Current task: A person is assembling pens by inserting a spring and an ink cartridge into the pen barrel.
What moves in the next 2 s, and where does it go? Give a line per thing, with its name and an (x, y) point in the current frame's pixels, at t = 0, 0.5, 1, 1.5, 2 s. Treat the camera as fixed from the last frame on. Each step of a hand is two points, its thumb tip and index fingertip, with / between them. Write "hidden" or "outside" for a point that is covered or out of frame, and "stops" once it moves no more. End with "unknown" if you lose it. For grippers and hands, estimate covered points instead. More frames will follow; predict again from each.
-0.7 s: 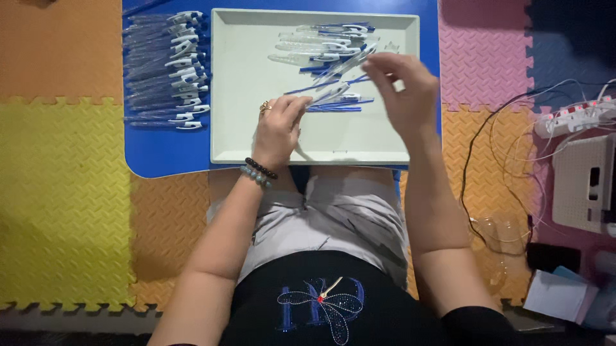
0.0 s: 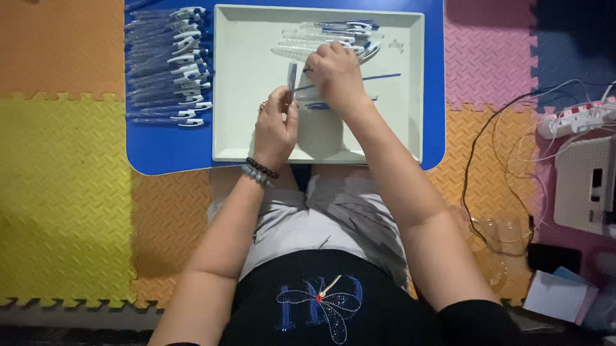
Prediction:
clear pen barrel with white clip: (292, 81) (296, 79) (309, 90) (320, 91) (321, 93)
blue ink cartridge: (308, 70) (319, 71) (334, 71) (347, 61) (346, 63)
left hand: (294, 105)/(290, 90) (297, 104)/(292, 89) (304, 108)/(304, 96) (309, 112)/(311, 100) (311, 114)/(313, 99)
right hand: (311, 72)/(316, 68) (321, 81)/(313, 84) (325, 77)/(335, 74) (344, 57)/(355, 37) (339, 60)/(352, 45)

